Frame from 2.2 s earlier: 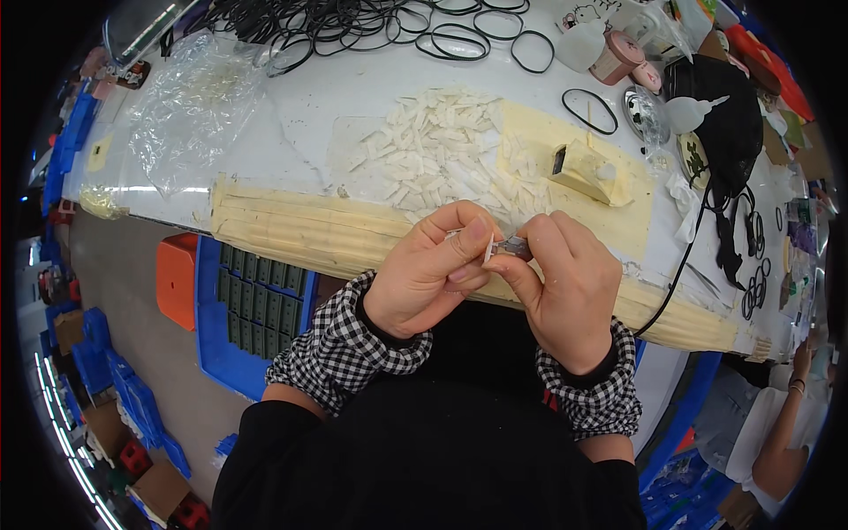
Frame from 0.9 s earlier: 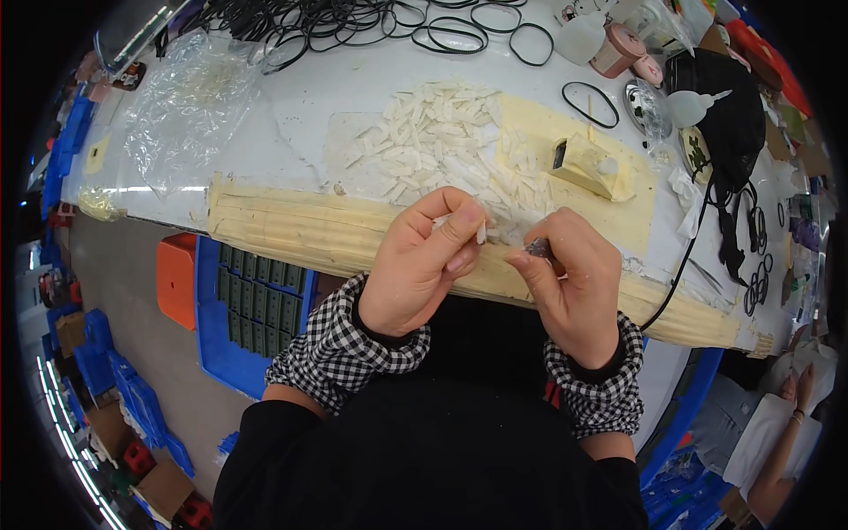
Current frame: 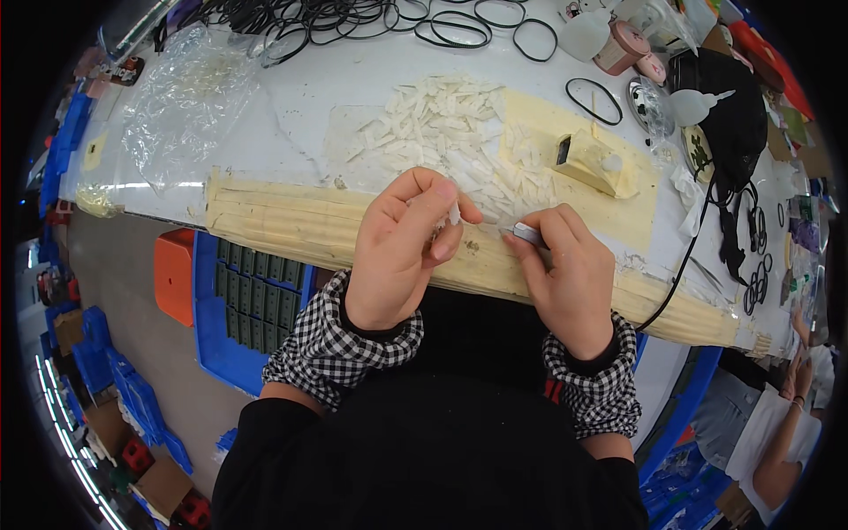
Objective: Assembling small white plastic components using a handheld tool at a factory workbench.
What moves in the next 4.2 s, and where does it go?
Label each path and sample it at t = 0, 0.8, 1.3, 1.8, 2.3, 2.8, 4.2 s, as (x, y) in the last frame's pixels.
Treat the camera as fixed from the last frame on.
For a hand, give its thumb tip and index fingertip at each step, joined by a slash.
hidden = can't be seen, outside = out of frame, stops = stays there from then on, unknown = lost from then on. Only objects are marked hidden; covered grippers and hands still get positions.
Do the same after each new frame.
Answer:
small metal trimming knife: (527, 233) (517, 225) (549, 242) (524, 228) (516, 236) (514, 235) (510, 245)
small white plastic piece: hidden hidden (493, 222) (487, 227) (488, 239) (486, 241) (485, 248)
left hand: (444, 184)/(453, 199) (436, 185)/(457, 183) (477, 202)/(489, 203) (473, 200)/(486, 223) (473, 204)/(485, 235) (473, 207)/(481, 238) (471, 211)/(483, 242)
right hand: (516, 238)/(531, 230) (520, 231)/(524, 217) (505, 231)/(517, 221) (483, 252)/(517, 228) (479, 255)/(526, 239) (475, 255)/(523, 240) (474, 265)/(515, 248)

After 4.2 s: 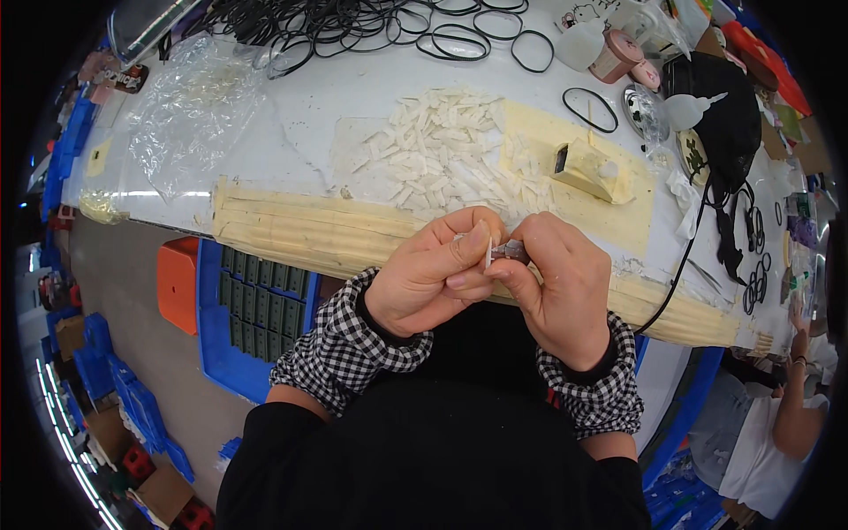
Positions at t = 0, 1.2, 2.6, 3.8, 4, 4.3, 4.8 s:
small metal trimming knife: (513, 250) (541, 258) (511, 255) (508, 265) (527, 252) (515, 235) (533, 253)
small white plastic piece: hidden (506, 219) (485, 257) (483, 263) (475, 251) hidden hidden
handful of white plastic pieces: hidden (422, 215) (445, 235) (444, 238) (436, 229) (417, 225) (446, 222)
left hand: (476, 218)/(487, 248) (455, 206)/(470, 206) (481, 226)/(483, 248) (482, 231)/(479, 253) (464, 211)/(469, 240) (417, 175)/(440, 202) (481, 219)/(490, 226)
right hand: (479, 270)/(517, 254) (521, 235)/(523, 222) (481, 273)/(527, 260) (484, 279)/(529, 264) (498, 268)/(536, 256) (506, 243)/(523, 234) (511, 247)/(522, 232)

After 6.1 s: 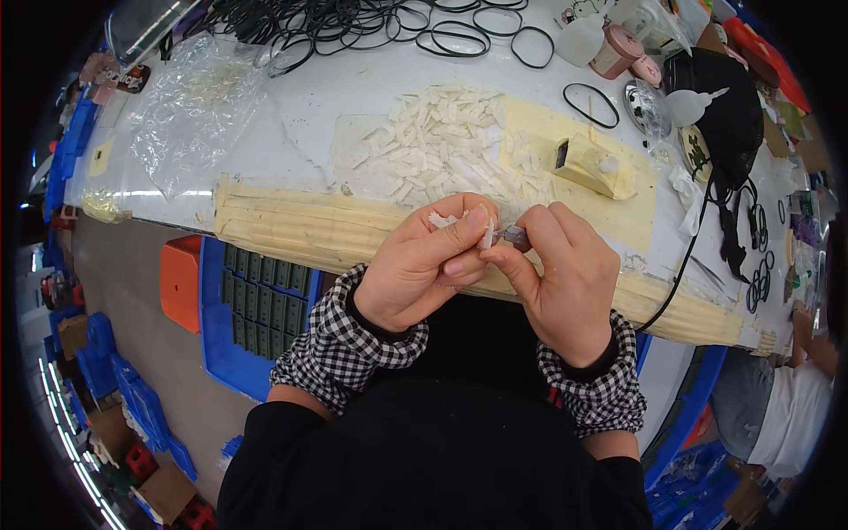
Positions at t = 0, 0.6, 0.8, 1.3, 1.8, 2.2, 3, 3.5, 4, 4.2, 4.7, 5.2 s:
small metal trimming knife: (514, 236) (513, 241) (514, 237) (564, 215) (522, 222) (547, 230) (520, 236) (517, 243) (520, 239) (518, 244) (517, 246) (549, 253)
small white plastic piece: (489, 235) (489, 236) (488, 237) (474, 220) hidden hidden hidden hidden hidden hidden hidden hidden
small white plastic piece: hidden hidden hidden hidden hidden (506, 223) (494, 240) (494, 243) (497, 244) (496, 245) (495, 247) hidden
handful of white plastic pieces: (443, 220) (442, 220) (440, 221) (427, 209) (420, 200) (450, 220) (450, 219) (452, 220) (456, 221) (455, 222) (450, 223) (433, 207)
left hand: (475, 208)/(486, 231) (474, 205)/(485, 230) (474, 208)/(485, 228) (461, 198)/(476, 217) (456, 190)/(469, 194) (489, 214)/(499, 218) (481, 209)/(496, 224) (481, 213)/(495, 225) (483, 213)/(497, 225) (482, 214)/(496, 226) (483, 216)/(492, 227) (462, 187)/(484, 210)
right hand: (484, 249)/(527, 243) (483, 254)/(529, 246) (483, 252)/(530, 247) (527, 227)/(558, 222) (520, 229)/(530, 216) (513, 233)/(528, 227) (488, 251)/(525, 238) (489, 256)/(527, 248) (490, 254)/(528, 244) (491, 258)/(527, 247) (494, 259)/(532, 248) (522, 252)/(538, 247)

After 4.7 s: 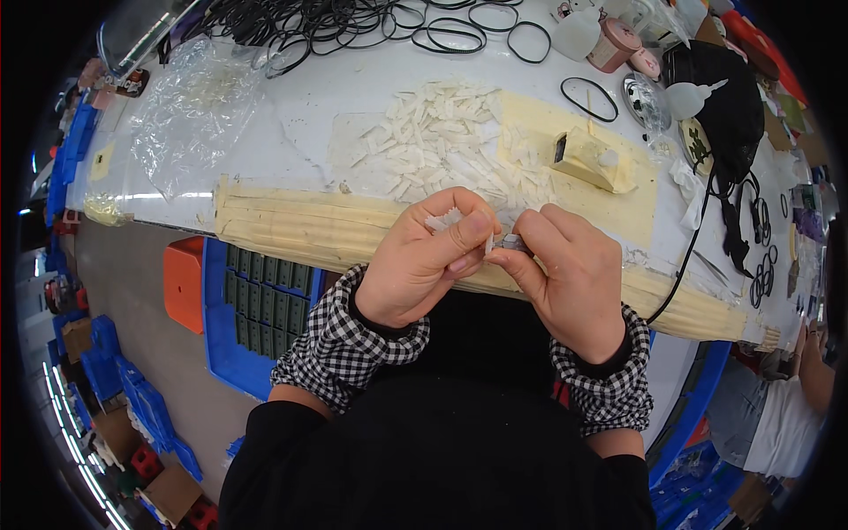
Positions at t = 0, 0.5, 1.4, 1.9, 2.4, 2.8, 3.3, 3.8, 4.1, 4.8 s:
small metal trimming knife: (511, 242) (544, 249) hidden hidden hidden (553, 243) (555, 229) (562, 240) (570, 230) (527, 236)
handful of white plastic pieces: (443, 220) (425, 204) (229, 144) hidden hidden hidden hidden hidden hidden hidden
small white plastic piece: hidden hidden hidden hidden hidden hidden (494, 188) (513, 218) (515, 221) (490, 235)
left hand: (475, 212)/(485, 223) (454, 183)/(478, 206) (214, 130)/(237, 114) (197, 74)/(185, 72) (357, 158)/(336, 125) (447, 195)/(447, 178) (477, 189)/(490, 179) (493, 222)/(504, 206) (495, 228)/(508, 214) (477, 208)/(491, 219)
right hand: (489, 256)/(527, 244) (517, 249)/(534, 243) (518, 238)/(535, 240) (516, 246)/(535, 247) (525, 244)/(545, 244) (526, 241)/(547, 241) (529, 227)/(543, 222) (526, 226)/(532, 216) (526, 227)/(531, 232) (491, 250)/(540, 239)

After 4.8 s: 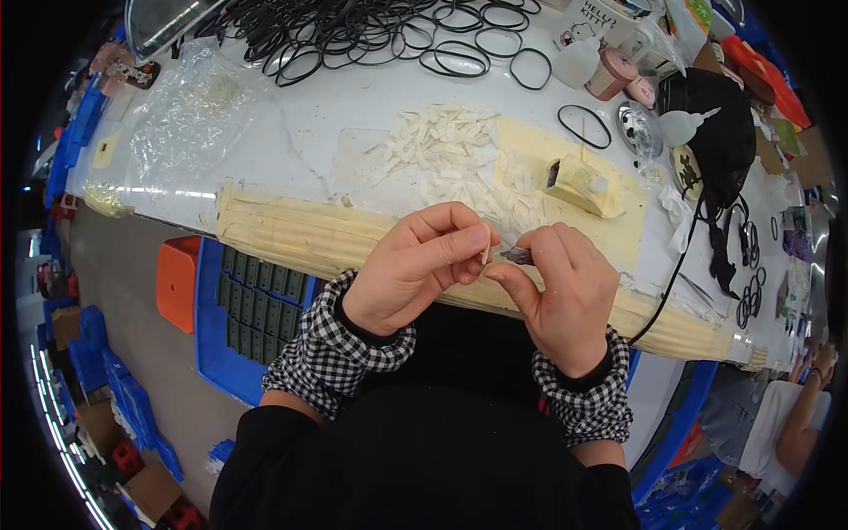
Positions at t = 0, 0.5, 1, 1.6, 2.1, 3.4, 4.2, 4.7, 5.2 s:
small metal trimming knife: (519, 256) (513, 254) (513, 257) (510, 261) (510, 261) (540, 250) (510, 261) stops
left hand: (474, 227)/(486, 238) (479, 233)/(483, 245) (480, 236)/(485, 249) (482, 239)/(482, 249) (477, 232)/(480, 248) (470, 223)/(483, 235) (481, 231)/(483, 254) (480, 235)/(479, 254) (480, 239)/(477, 259)

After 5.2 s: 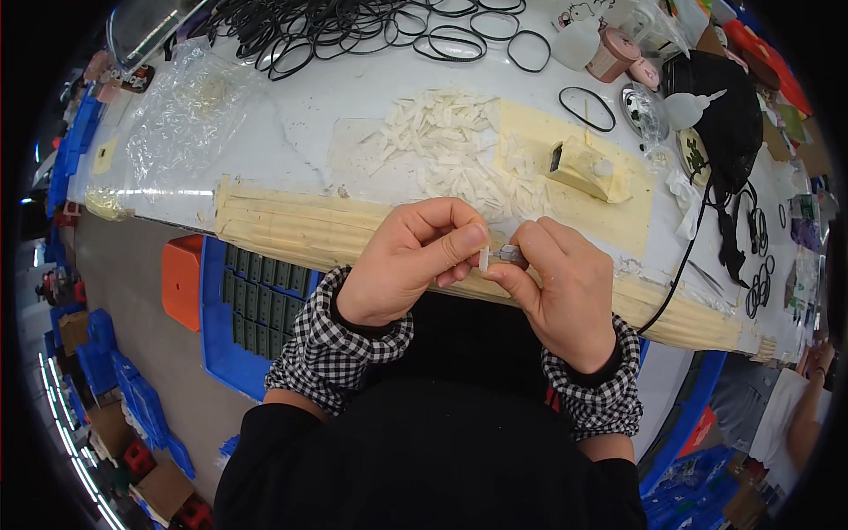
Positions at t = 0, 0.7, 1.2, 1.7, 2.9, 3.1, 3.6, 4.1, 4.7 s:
small metal trimming knife: (510, 253) (590, 222) (522, 230) (496, 284) (519, 257) stops
small white plastic piece: (484, 258) (469, 229) hidden hidden hidden hidden hidden hidden hidden
left hand: (479, 227)/(477, 248) (454, 202)/(465, 217) (441, 189)/(466, 185) (433, 187)/(453, 184) (476, 221)/(487, 248) (478, 221)/(494, 249) (477, 219)/(491, 249) (477, 222)/(500, 248) (478, 222)/(489, 254)
right hand: (483, 272)/(520, 256) (556, 226)/(572, 218) (525, 238)/(529, 223) (491, 290)/(503, 273) (474, 278)/(528, 258) stops

